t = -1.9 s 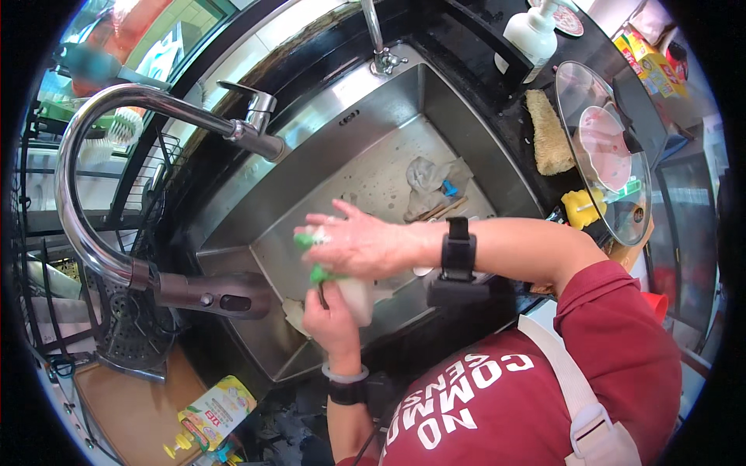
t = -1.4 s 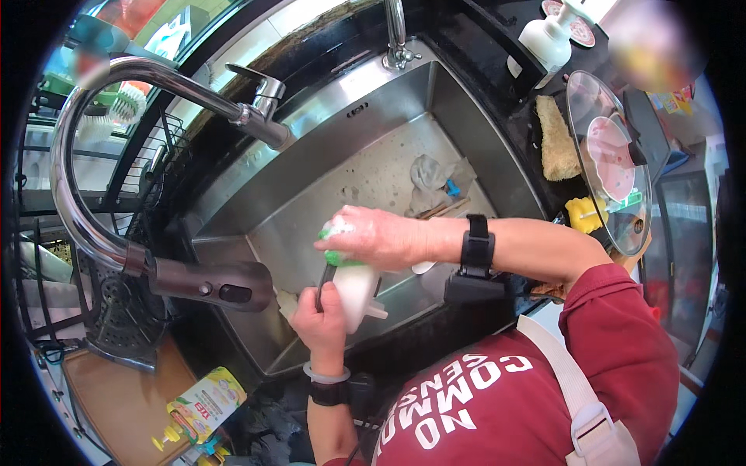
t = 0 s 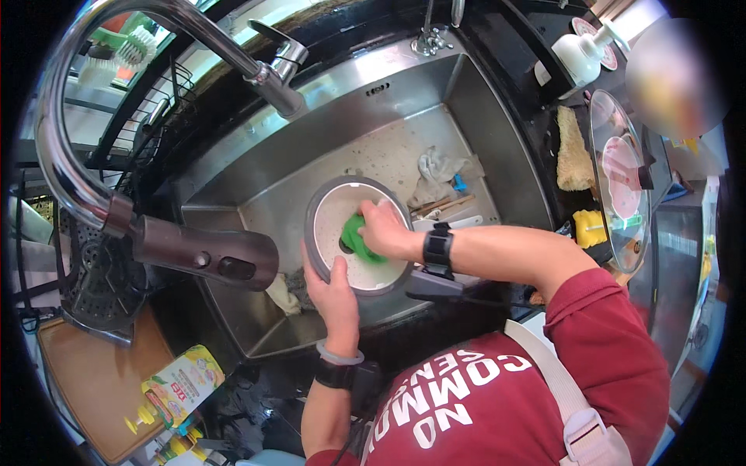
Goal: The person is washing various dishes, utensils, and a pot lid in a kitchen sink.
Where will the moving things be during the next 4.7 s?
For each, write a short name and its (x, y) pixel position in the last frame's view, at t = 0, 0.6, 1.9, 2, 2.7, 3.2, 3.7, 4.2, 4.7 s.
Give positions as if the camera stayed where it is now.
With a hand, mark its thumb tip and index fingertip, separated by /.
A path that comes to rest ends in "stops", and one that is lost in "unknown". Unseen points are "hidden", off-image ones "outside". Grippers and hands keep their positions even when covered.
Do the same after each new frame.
white perforated strainer with gray rim: (359, 236) (360, 241) (366, 250) (366, 250) (330, 243) (323, 219) (318, 233) (289, 241) (290, 238)
green dishcloth: (359, 239) (342, 216) (295, 226) (297, 221) (370, 238) (354, 167) (385, 214) (408, 236) (392, 174)
white rice paddle: (455, 224) (455, 224) (455, 224) (455, 224) (455, 224) (455, 224) (455, 224) (411, 212) (369, 201)
left hand: (337, 259)/(308, 241) (323, 259)/(318, 248) (330, 270)/(317, 242) (329, 273)/(316, 244) (307, 270)/(275, 237) (280, 259)/(265, 233) (288, 254)/(273, 235) (283, 258)/(275, 265) (374, 218)/(376, 214)
right hand: (361, 232)/(365, 211) (352, 218)/(345, 210) (330, 235)/(318, 229) (333, 227)/(322, 220) (363, 241)/(382, 227) (361, 179)/(352, 155) (391, 215)/(384, 195) (420, 233)/(413, 229) (382, 169)/(380, 160)

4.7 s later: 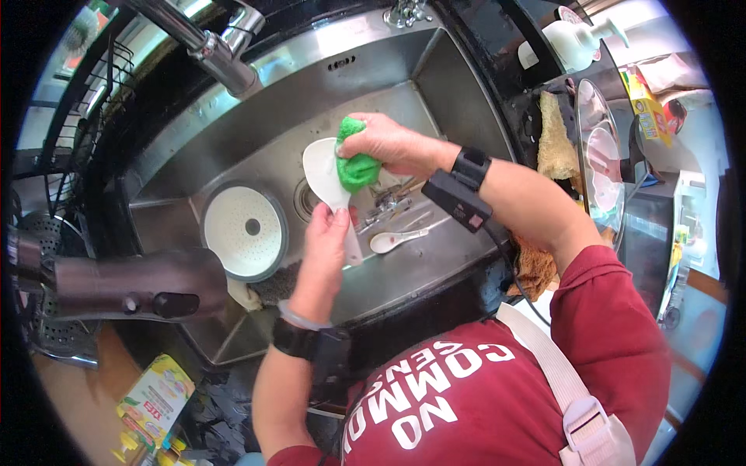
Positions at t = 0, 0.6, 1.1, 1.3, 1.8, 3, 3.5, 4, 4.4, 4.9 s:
green dishcloth: (356, 157) (330, 176) (345, 138) (308, 206) (302, 183) (386, 209) (389, 231) (401, 222) (357, 206) (328, 215)
white rice paddle: (331, 190) (329, 208) (318, 210) (328, 225) (322, 210) (251, 253) stops
white ceramic soup spoon: (394, 240) (394, 240) (394, 240) hidden hidden hidden hidden (374, 220) (344, 189) (352, 258)
left hand: (336, 207)/(337, 202) (328, 224)/(333, 230) (310, 219)/(323, 226) (318, 206)/(332, 215) (307, 203)/(322, 218) (240, 246)/(247, 243) (298, 211)/(279, 209) (306, 186)/(311, 193) (319, 208)/(323, 210) (350, 237)/(351, 210)
right hand: (345, 151)/(342, 141) (317, 181)/(342, 162) (329, 135)/(332, 141) (303, 188)/(321, 156) (300, 169)/(325, 147) (385, 247)/(379, 246) (395, 240)/(390, 238) (396, 227)/(382, 220) (367, 212)/(360, 197) (335, 225)/(310, 183)

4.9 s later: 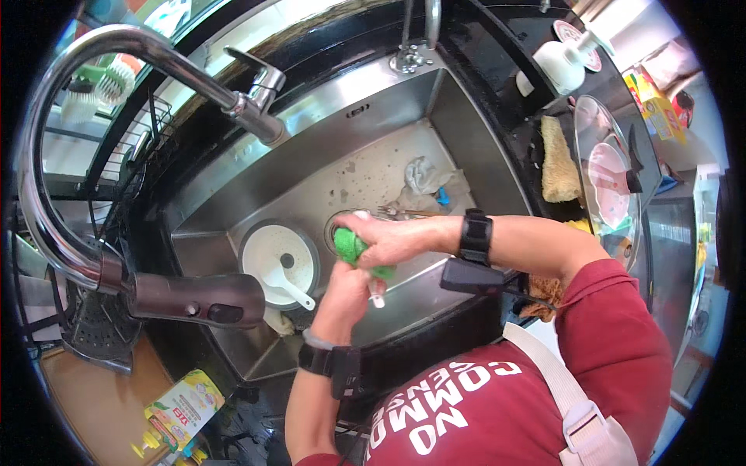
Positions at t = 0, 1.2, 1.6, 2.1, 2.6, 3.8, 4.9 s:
green dishcloth: (353, 248) (331, 239) (323, 220) (336, 204) (342, 257) (335, 224) (380, 207)
white ceramic soup spoon: (373, 285) hidden hidden hidden (354, 292) (342, 260) (286, 252)
left hand: (373, 268)/(373, 244) (331, 248)/(342, 257) (341, 246)/(347, 249) (321, 237)/(331, 232) (316, 251)/(357, 254) (342, 261)/(324, 247) (375, 227)/(376, 224)
right hand: (359, 257)/(336, 220) (329, 232)/(329, 215) (318, 221)/(326, 205) (333, 214)/(338, 202) (354, 265)/(345, 239) (340, 239)/(341, 229) (379, 192)/(382, 183)

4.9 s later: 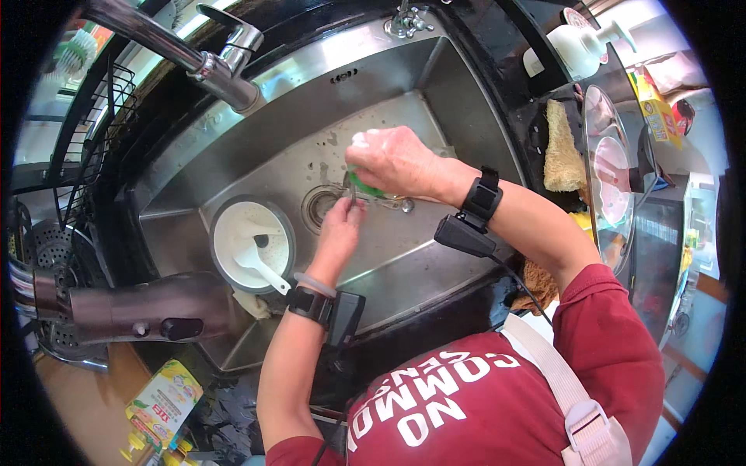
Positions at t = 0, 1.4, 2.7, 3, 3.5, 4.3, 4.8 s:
green dishcloth: (364, 184) (367, 180) (353, 238) (344, 237) (397, 175) (369, 201) (349, 210)
metal spoon: (352, 193) hidden (366, 240) (363, 239) (258, 254) (254, 237) (254, 237)
slim metal utensil: hidden hidden hidden hidden hidden (347, 210) (336, 176)
left hand: (357, 205)/(358, 201) (370, 207)/(377, 215) (325, 221)/(329, 221) (319, 216)/(322, 217) (229, 243)/(233, 242) (334, 234)/(329, 237) (338, 235)/(337, 226)
right hand: (364, 167)/(367, 157) (369, 160)/(365, 150) (369, 252)/(367, 232) (357, 252)/(364, 245) (408, 173)/(403, 166) (383, 183)/(380, 176) (343, 215)/(343, 218)

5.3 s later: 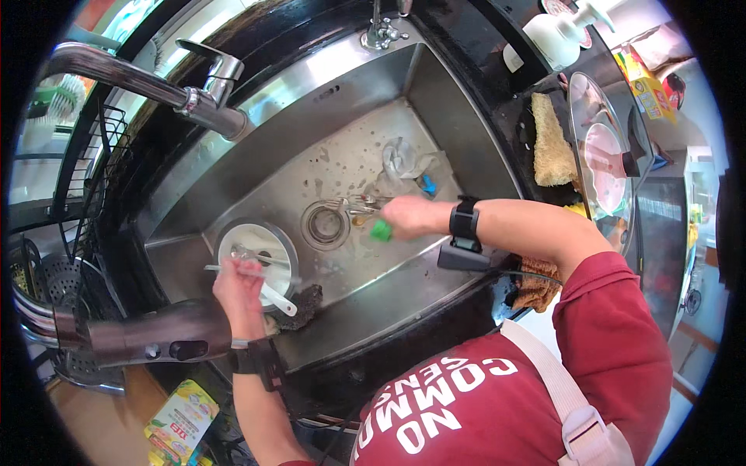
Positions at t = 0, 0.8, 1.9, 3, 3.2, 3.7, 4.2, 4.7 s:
green dishcloth: (381, 230) (360, 241) (370, 167) (369, 259) (381, 203) (362, 263) (369, 256) (372, 222)
slim metal utensil: (247, 271) (265, 288) (265, 288) (265, 288) (265, 288) (265, 288) hidden hidden
fork with wooden handle: hidden (323, 231) (339, 241) (353, 261) (329, 252) (334, 237) (268, 266) (265, 256)
metal fork: (364, 206) (364, 206) (364, 206) (364, 206) (364, 206) (364, 206) (364, 206) (346, 214)
left hand: (226, 257)/(239, 260) (343, 226)/(354, 229) (351, 256)/(357, 259) (354, 267)/(356, 267) (336, 263)/(342, 264) (335, 265)/(333, 255) (235, 269)/(244, 271) (248, 259)/(242, 257)
right hand: (396, 233)/(395, 226) (372, 242)/(365, 222) (356, 158)/(359, 161) (372, 243)/(369, 239) (364, 211)/(366, 209) (337, 258)/(342, 250) (374, 253)/(364, 240) (379, 221)/(380, 218)

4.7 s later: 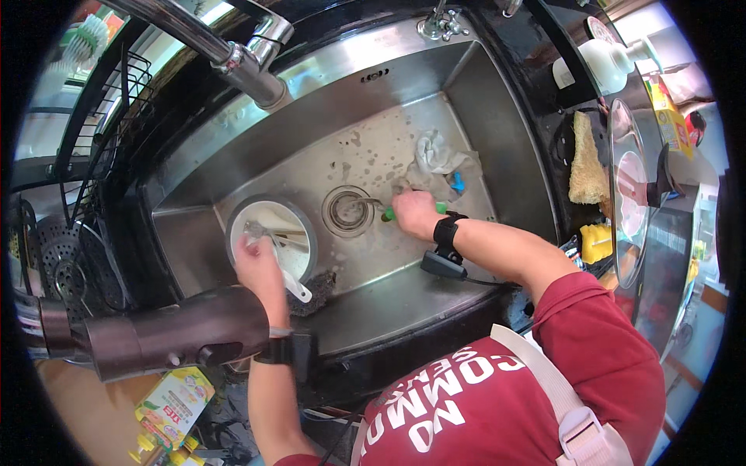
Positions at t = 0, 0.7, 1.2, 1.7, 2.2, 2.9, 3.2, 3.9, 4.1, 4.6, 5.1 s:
green dishcloth: (394, 213) (370, 229) (390, 168) (359, 202) (406, 217) (338, 206) (338, 216) (333, 268) (383, 250) (430, 209) (397, 238)
metal fork: (373, 203) (367, 221) (361, 240) hidden hidden (374, 288) (374, 288) (268, 256) (248, 249) (278, 237) (278, 237)
spoon with wooden handle: (443, 207) (443, 207) (443, 207) (443, 207) (443, 207) (443, 207) (443, 207) (443, 207) (443, 207) (416, 196) (368, 261)
left hand: (263, 238)/(256, 235) (363, 237)/(372, 243) (356, 244)/(368, 249) (370, 241)/(378, 248) (339, 215)/(344, 218) (366, 232)/(371, 234) (360, 230)/(371, 233) (293, 230)/(302, 224) (223, 239)/(232, 233) (265, 237)/(261, 233) (361, 232)/(372, 238)
right hand: (402, 213)/(402, 210) (359, 230)/(356, 232) (378, 161)/(377, 163) (350, 191)/(350, 195) (364, 237)/(356, 222) (332, 196)/(340, 187) (343, 215)/(342, 196) (333, 269)/(340, 259) (403, 251)/(401, 245) (447, 218)/(448, 210) (378, 241)/(384, 230)

